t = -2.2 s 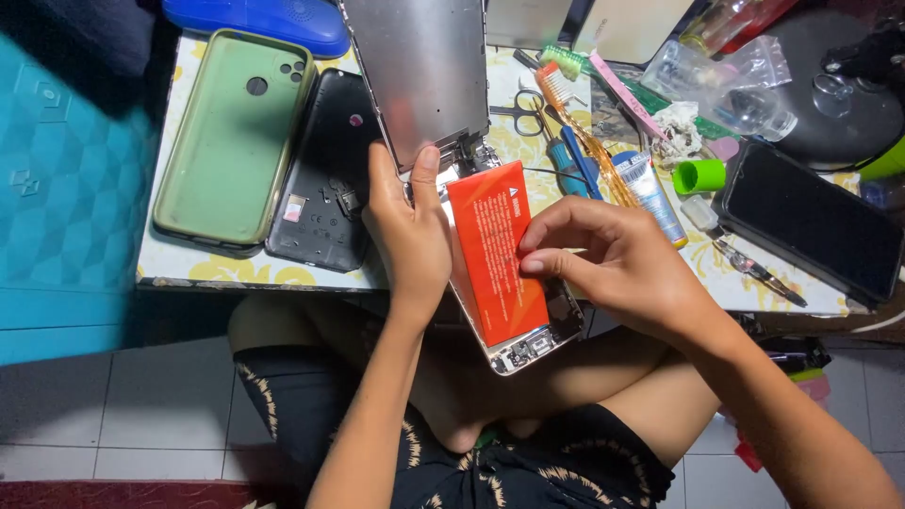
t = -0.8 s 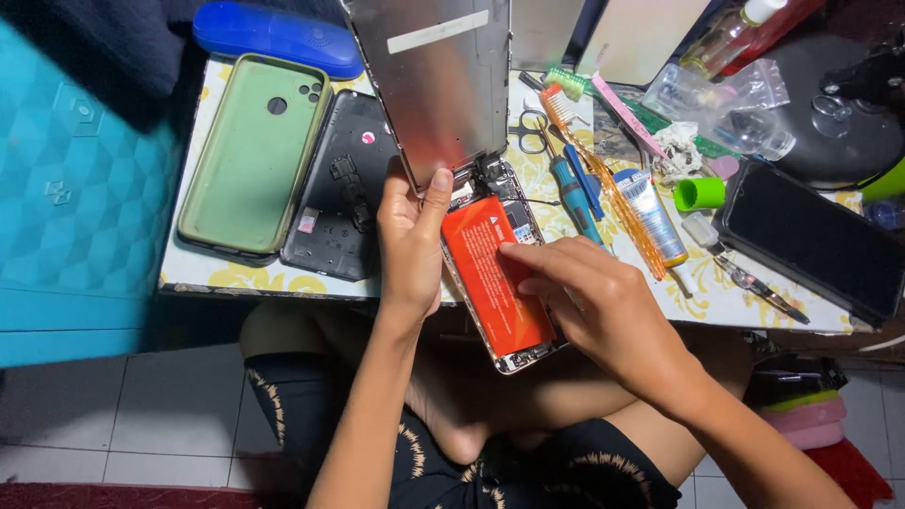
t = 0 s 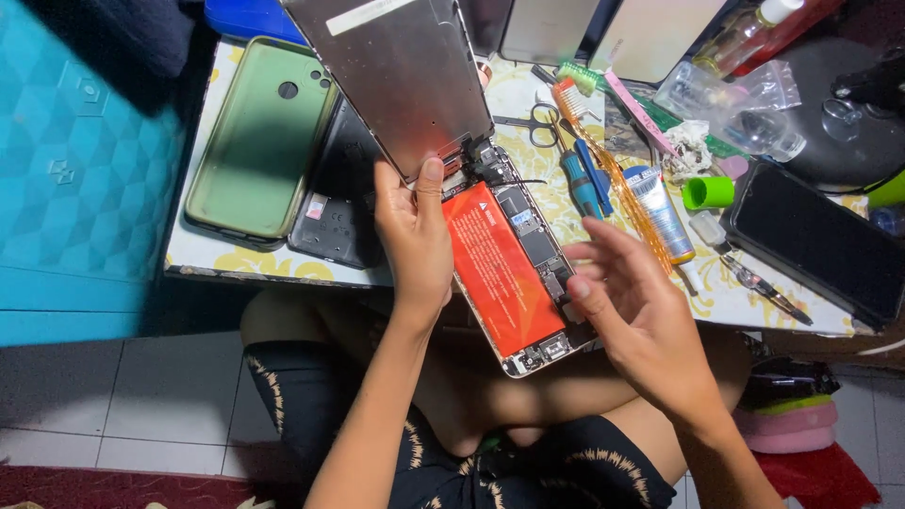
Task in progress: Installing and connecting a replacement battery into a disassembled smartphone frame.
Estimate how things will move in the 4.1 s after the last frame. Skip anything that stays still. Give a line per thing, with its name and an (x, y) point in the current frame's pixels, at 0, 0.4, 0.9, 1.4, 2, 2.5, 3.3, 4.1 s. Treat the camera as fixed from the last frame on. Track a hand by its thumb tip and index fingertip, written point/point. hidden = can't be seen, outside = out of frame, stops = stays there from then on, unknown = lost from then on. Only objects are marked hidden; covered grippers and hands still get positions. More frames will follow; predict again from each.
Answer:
red replacement battery: (502, 269) (498, 270) (494, 271) (497, 282) (574, 311) (588, 285) (578, 275) (536, 285)
open smartphone frame: (518, 260) (515, 261) (512, 261) (513, 272) (589, 302) (602, 280) (593, 271) (549, 279)
white-edged phone screen assembly: (396, 65) (394, 64) (371, 55) (353, 65) (393, 82) (434, 110) (448, 111) (451, 110)
left hand: (431, 163)/(429, 161) (429, 162)/(426, 172) (422, 163)/(423, 149) (413, 165)/(419, 154) (434, 166)/(442, 169) (458, 168)/(465, 170) (470, 165)/(460, 209) (544, 230)/(526, 190)
right hand: (579, 286)/(586, 225) (531, 305)/(520, 267) (533, 311)/(522, 267) (543, 224)/(535, 204) (612, 264)/(610, 247) (634, 242)/(630, 217) (628, 233)/(617, 211) (607, 235)/(601, 225)

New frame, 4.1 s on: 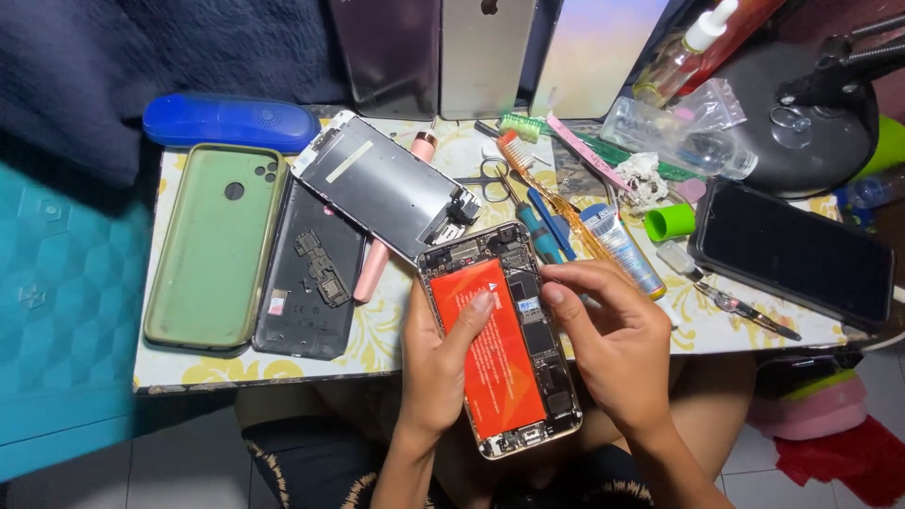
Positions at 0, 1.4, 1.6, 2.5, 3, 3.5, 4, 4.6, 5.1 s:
red replacement battery: (488, 349) (479, 339) (477, 337) (483, 332) (479, 327) (480, 333) (481, 342) (474, 330) (568, 287)
open smartphone frame: (501, 341) (491, 330) (488, 327) (491, 323) (484, 315) (485, 321) (474, 323) (465, 301) (475, 302)
left hand: (486, 293)/(465, 251) (473, 288)/(459, 250) (472, 287)/(458, 253) (429, 279)/(460, 285) (412, 279)/(449, 264) (488, 296)/(454, 268) (399, 289)/(379, 240) (393, 289)/(393, 240) (428, 299)/(337, 271)
right hand: (551, 287)/(546, 276) (544, 321)/(508, 301) (553, 313)/(530, 296) (479, 341)/(488, 251) (505, 290)/(512, 273) (532, 253)/(528, 252) (545, 288)/(549, 282) (498, 344)/(559, 272) (586, 268)/(598, 207)

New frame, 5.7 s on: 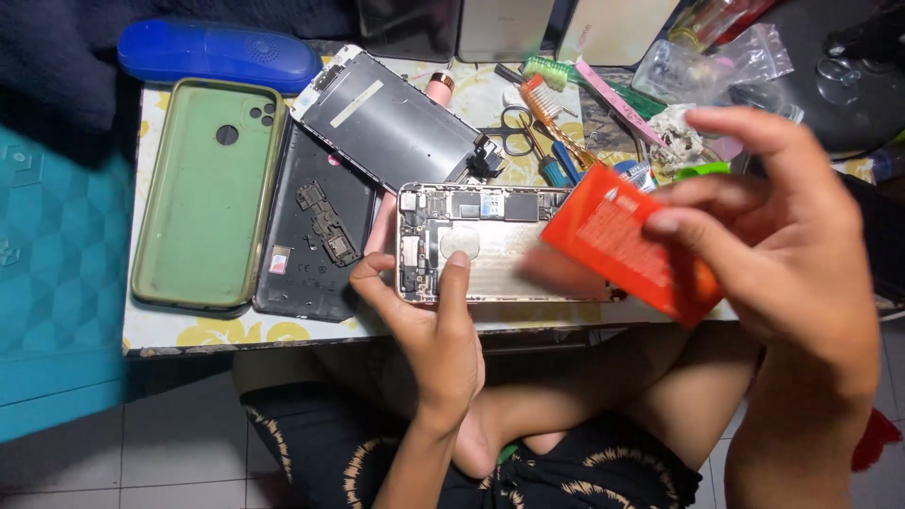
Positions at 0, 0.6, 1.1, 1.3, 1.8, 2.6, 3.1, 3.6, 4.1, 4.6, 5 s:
red replacement battery: (636, 243) (729, 192) (754, 197) (757, 200) (764, 196) (583, 304) (561, 320) (562, 330) (575, 365) (560, 346) (566, 351)
open smartphone frame: (512, 243) (521, 255) (554, 286) (566, 293) (562, 298) (560, 278) (554, 288) (560, 299) (546, 298) (525, 294) (522, 300)
left hand: (455, 259)/(401, 268) (457, 262)/(404, 193) (465, 282)/(425, 218) (469, 292)/(427, 221) (480, 304)/(429, 250) (462, 334)/(441, 294) (478, 336)/(434, 271) (480, 364)/(432, 295) (459, 378)/(403, 303) (468, 346)/(418, 290) (516, 361)/(423, 298)
right hand: (665, 210)/(709, 125) (756, 152)/(794, 84) (787, 154)/(831, 79) (788, 157)/(832, 78) (810, 158)/(855, 75) (597, 272)/(564, 241) (580, 274)/(549, 264) (562, 317)/(567, 286) (574, 308)/(569, 301) (552, 270)/(540, 272) (551, 274)/(552, 273)

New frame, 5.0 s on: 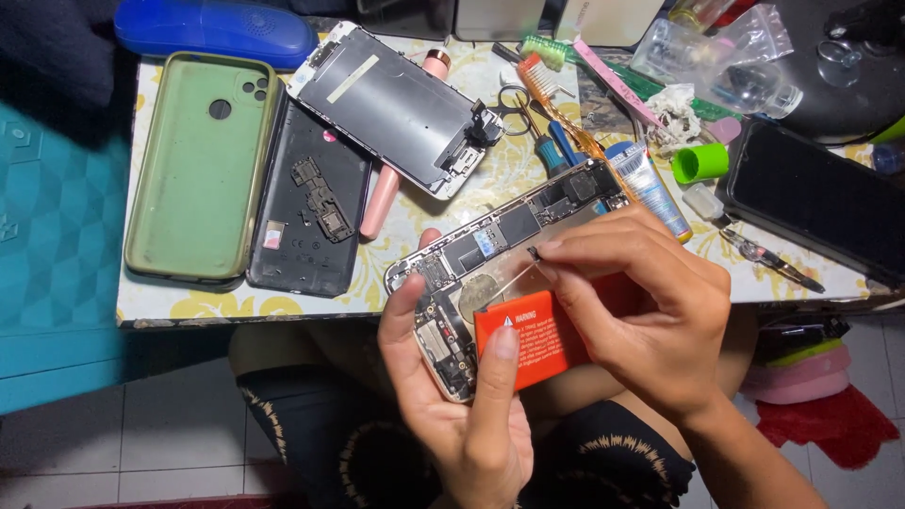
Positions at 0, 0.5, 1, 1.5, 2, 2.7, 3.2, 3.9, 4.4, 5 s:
red replacement battery: (560, 331) (570, 374) (550, 340) (555, 337) (543, 338) (565, 327) (572, 336) (563, 331) (562, 330) (578, 328)
open smartphone frame: (516, 279) (533, 305) (525, 274) (536, 270) (524, 286) (543, 296) (553, 289) (548, 285) (542, 283) (549, 287)
left hand: (509, 339)/(417, 277) (527, 410)/(450, 403) (494, 354)/(395, 274) (500, 352)/(408, 268) (517, 359)/(436, 311) (535, 384)/(494, 415) (535, 363)/(467, 324) (525, 351)/(457, 291) (534, 345)/(456, 298) (556, 354)/(473, 345)
right hand: (546, 254)/(547, 253) (587, 364)/(607, 336) (536, 258)/(543, 268) (544, 259)/(547, 258) (533, 274)/(533, 266) (561, 313)/(563, 310) (560, 289)/(575, 276) (552, 279)/(546, 266) (553, 292)/(545, 289) (602, 293)/(593, 294)

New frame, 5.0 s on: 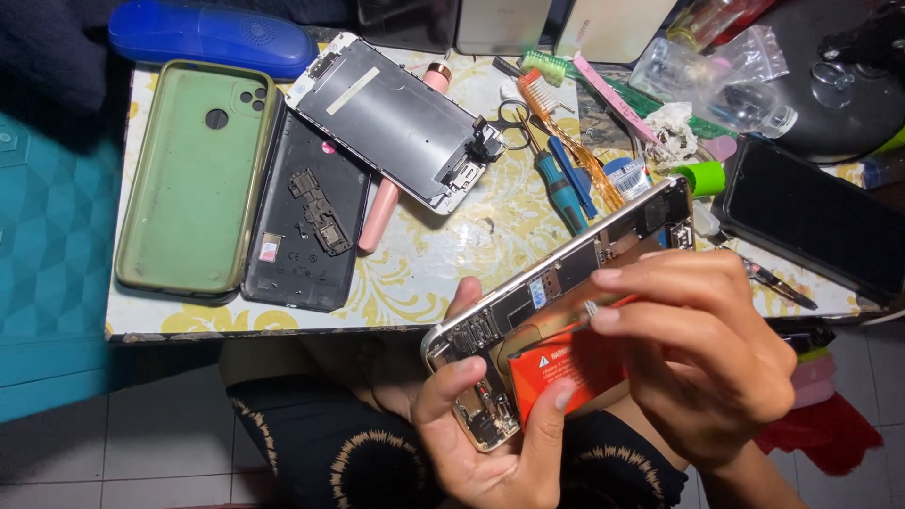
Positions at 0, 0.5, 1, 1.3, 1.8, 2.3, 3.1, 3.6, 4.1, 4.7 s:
red replacement battery: (588, 353) (575, 356) (571, 352) (562, 353) (554, 352) (558, 351) (546, 288) (523, 269) (517, 275) (516, 274)
open smartphone frame: (559, 311) (551, 306) (549, 306) (537, 300) (531, 297) (549, 314) (525, 281) (536, 262) (528, 265) (524, 262)
left hand: (565, 378)/(482, 369) (527, 373)/(477, 334) (520, 364)/(470, 322) (501, 361)/(452, 313) (498, 365)/(449, 323) (541, 382)/(464, 325) (485, 253)/(446, 174) (523, 232)/(509, 201) (524, 239)/(485, 182) (521, 240)/(481, 186)
right hand: (611, 318)/(602, 318) (569, 286)/(559, 291) (529, 271)/(530, 267) (563, 259)/(512, 258) (543, 294)/(536, 294) (561, 311)/(545, 289) (561, 270)/(553, 200) (571, 228)/(576, 206) (579, 229)/(577, 211) (567, 240)/(565, 228)

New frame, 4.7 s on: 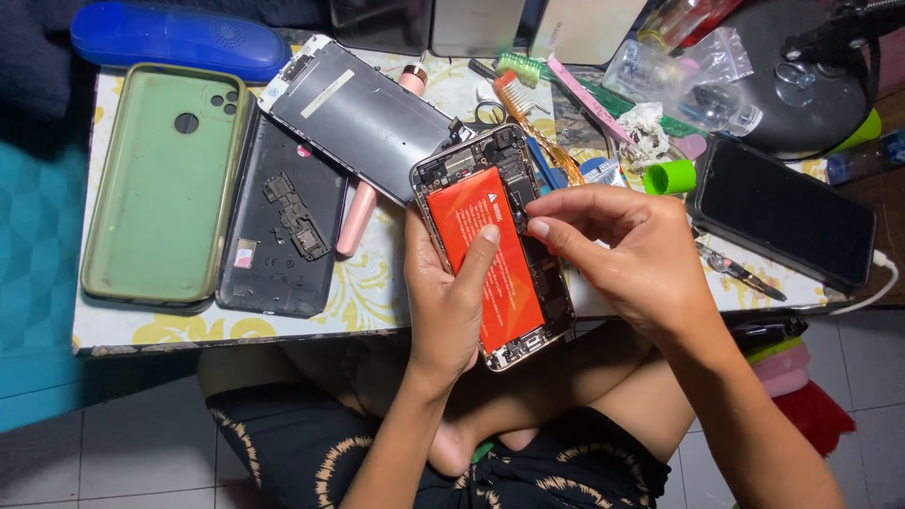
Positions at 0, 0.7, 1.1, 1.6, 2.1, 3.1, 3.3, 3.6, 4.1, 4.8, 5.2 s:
red replacement battery: (486, 260) (483, 262) (481, 261) (478, 261) (477, 265) (478, 279) (477, 277) (475, 277) (471, 274) (476, 276) (487, 277)
open smartphone frame: (493, 247) (490, 250) (488, 248) (488, 249) (487, 251) (484, 267) (482, 265) (479, 269) (476, 265) (477, 267) (489, 263)
left hand: (490, 226)/(451, 174) (487, 228)/(451, 182) (483, 228)/(450, 183) (481, 232)/(450, 195) (480, 234)/(451, 193) (465, 270)/(443, 212) (466, 270)/(438, 206) (466, 274)/(436, 211) (462, 273)/(439, 214) (465, 269)/(401, 184) (478, 267)/(446, 212)
right hand: (536, 226)/(534, 215) (531, 228)/(540, 207) (528, 230)/(537, 212) (519, 230)/(521, 223) (517, 242)/(511, 227) (516, 278)/(525, 272) (519, 279)/(528, 274) (521, 282)/(528, 274) (517, 298)/(519, 277) (523, 297)/(521, 284) (510, 281)/(536, 264)

